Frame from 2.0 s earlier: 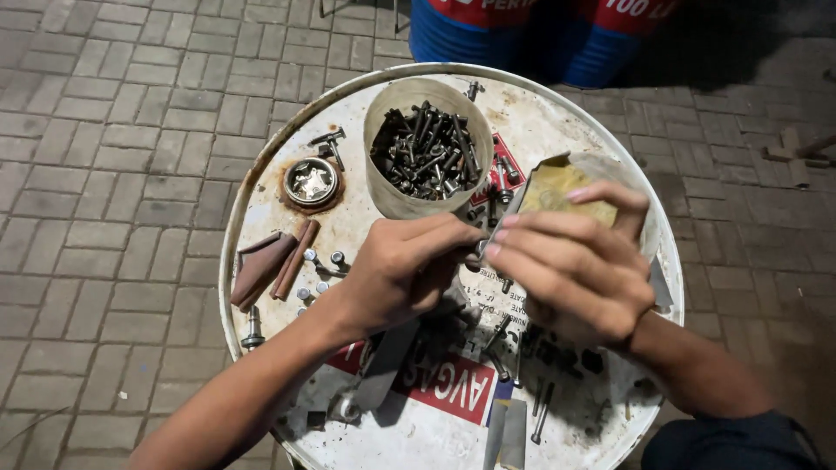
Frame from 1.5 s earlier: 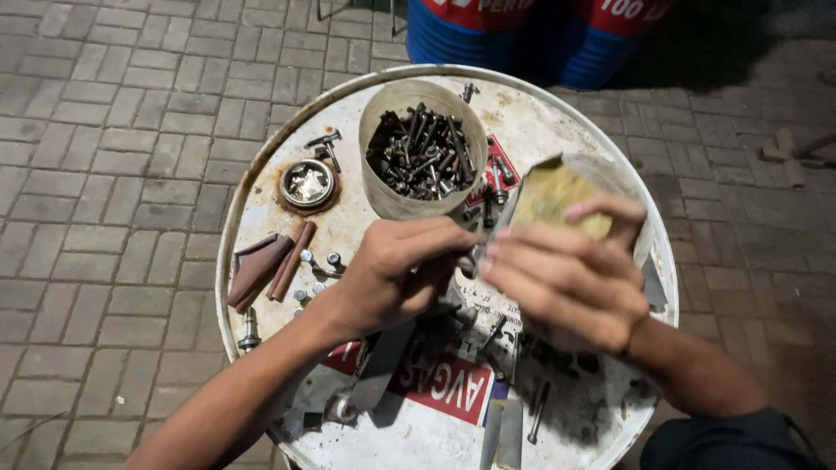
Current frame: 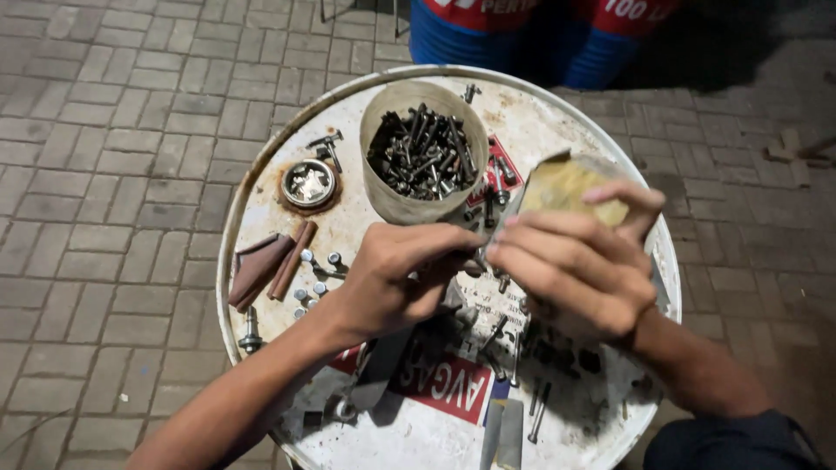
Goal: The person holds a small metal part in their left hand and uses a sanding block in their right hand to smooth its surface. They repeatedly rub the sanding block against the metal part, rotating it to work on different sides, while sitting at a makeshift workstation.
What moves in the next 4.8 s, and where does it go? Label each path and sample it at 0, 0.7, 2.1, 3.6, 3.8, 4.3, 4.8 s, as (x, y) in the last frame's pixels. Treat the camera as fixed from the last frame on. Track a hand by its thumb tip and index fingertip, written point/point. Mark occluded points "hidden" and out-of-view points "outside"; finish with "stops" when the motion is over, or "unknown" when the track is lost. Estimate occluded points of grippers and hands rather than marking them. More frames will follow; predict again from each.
folded yellow-backed gray sandpaper: (559, 215) (565, 216) (575, 204) (561, 225) (560, 227) (565, 219) (562, 227)
left hand: (438, 267)/(482, 243) (432, 277)/(485, 242) (438, 274)/(487, 257) (470, 265)/(476, 246) (470, 270)/(477, 246) stops
right hand: (515, 261)/(486, 253) (510, 257)/(488, 251) (520, 246)/(507, 235) (496, 269)/(497, 281) (493, 281)/(487, 295) (507, 272)/(495, 267) (503, 268)/(497, 277)

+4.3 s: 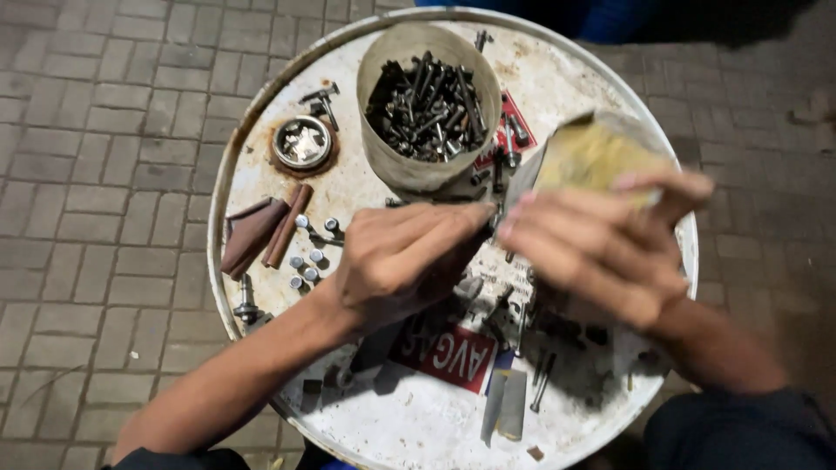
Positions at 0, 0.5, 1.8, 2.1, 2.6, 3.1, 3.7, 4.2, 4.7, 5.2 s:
folded yellow-backed gray sandpaper: (585, 185) (581, 194) (583, 189) (572, 217) (587, 195) (593, 183) (607, 180) (580, 193) (590, 185) (587, 178)
left hand: (476, 241)/(482, 217) (476, 243)/(482, 218) (475, 241)/(485, 214) (479, 248)/(487, 221) (476, 239)/(485, 223) (476, 241)/(487, 222) (465, 239)/(494, 222) (436, 248)/(493, 210) (440, 253)/(497, 220) (440, 245)/(491, 208)
right hand: (517, 244)/(504, 238) (512, 239)/(506, 249) (522, 237)/(504, 238) (525, 288)/(483, 276) (527, 268)/(504, 258) (516, 231)/(506, 230) (554, 212)/(549, 203) (506, 249)/(488, 259) (519, 241)/(500, 249) (516, 229)/(502, 237)

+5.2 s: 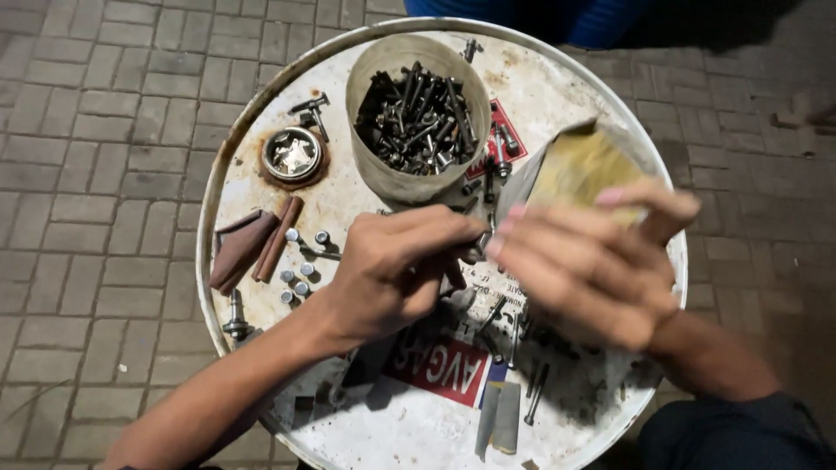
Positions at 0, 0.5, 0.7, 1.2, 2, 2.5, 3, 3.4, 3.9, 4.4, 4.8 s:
small steel hex bolt: (483, 243) (483, 243) (477, 226) (501, 220) hidden hidden hidden hidden hidden hidden hidden
folded yellow-backed gray sandpaper: (577, 196) (591, 178) (595, 187) (539, 194) (505, 199) (507, 195) (513, 193) (491, 216) (491, 213) (499, 201) (492, 221)
left hand: (432, 261)/(483, 225) (436, 255)/(480, 231) (460, 236)/(476, 214) (490, 234)/(496, 212) (456, 184)/(465, 165) (466, 213)/(461, 183) (418, 210)/(453, 181) (467, 192)/(469, 179) (465, 192)/(469, 178) (470, 185)/(472, 177) (467, 191)/(474, 172)
right hand: (508, 246)/(494, 254) (508, 206)/(512, 203) (577, 255)/(550, 168) (530, 174)/(525, 153) (488, 239)/(461, 213) (473, 244)/(470, 210) (489, 241)/(477, 202) (444, 243)/(451, 239) (443, 239)/(449, 235) (467, 242)/(470, 208) (459, 267)/(451, 248)

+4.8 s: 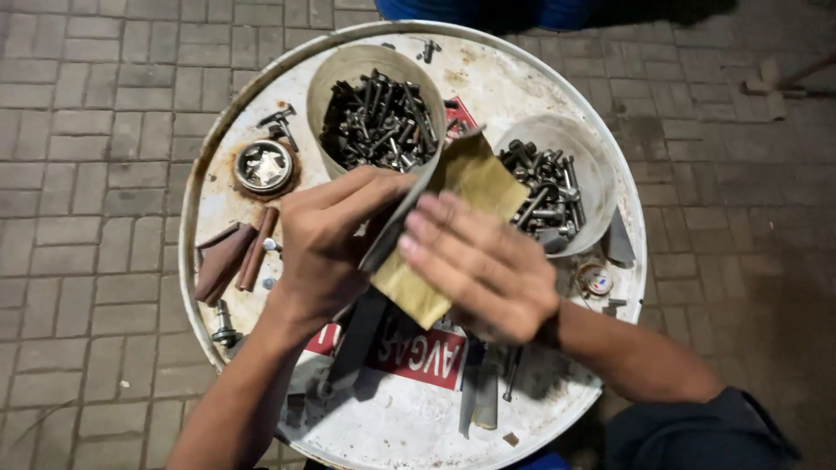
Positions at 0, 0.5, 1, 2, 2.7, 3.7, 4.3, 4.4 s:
small steel hex bolt: hidden hidden hidden (418, 215) (436, 208) hidden (437, 214) (438, 212)
folded yellow-backed gray sandpaper: (444, 225) (438, 227) (448, 226) (489, 195) (482, 211) (495, 201) (495, 217) (506, 201)
left hand: (418, 200)/(423, 182) (409, 198)/(423, 182) (409, 201)/(422, 185) (400, 206)/(427, 198) (433, 229)/(428, 194) (420, 219)/(438, 201) (411, 227)/(436, 201) (423, 223)/(438, 202)
right hand: (418, 269)/(408, 253) (423, 279)/(406, 249) (422, 279)/(418, 249) (498, 175)/(532, 142) (497, 302)/(449, 185) (457, 230)/(448, 208) (450, 259)/(449, 246) (460, 242)/(461, 216)

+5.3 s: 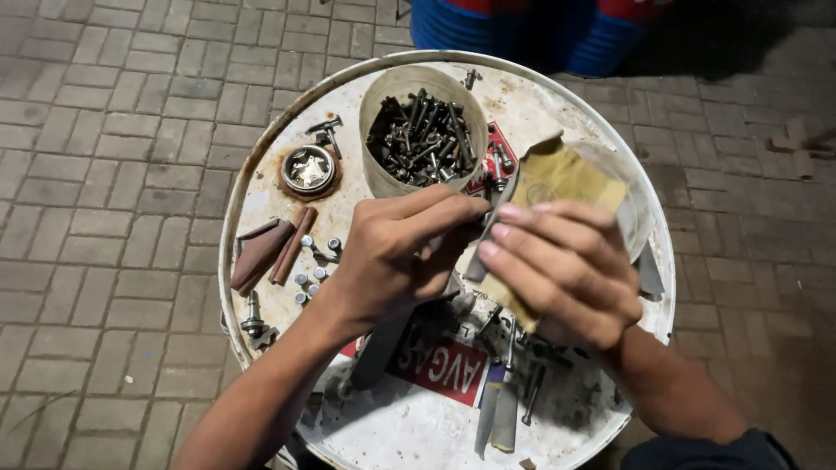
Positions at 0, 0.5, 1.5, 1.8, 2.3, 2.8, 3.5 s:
small steel hex bolt: (487, 219) (487, 220) (487, 220) (487, 221) (484, 212) (480, 215) (419, 284)
folded yellow-backed gray sandpaper: (546, 225) (549, 221) (547, 225) (553, 214) (554, 221) (539, 226) (427, 267)
left hand: (455, 241)/(486, 208) (450, 243)/(486, 207) (452, 243)/(485, 214) (446, 248)/(484, 215) (450, 236)/(481, 202) (462, 226)/(476, 204) (423, 283)/(400, 292)
right hand: (490, 282)/(488, 258) (489, 264)/(488, 251) (492, 276)/(483, 257) (502, 260)/(497, 236) (545, 228)/(548, 193) (520, 223)/(533, 203) (430, 280)/(427, 215)

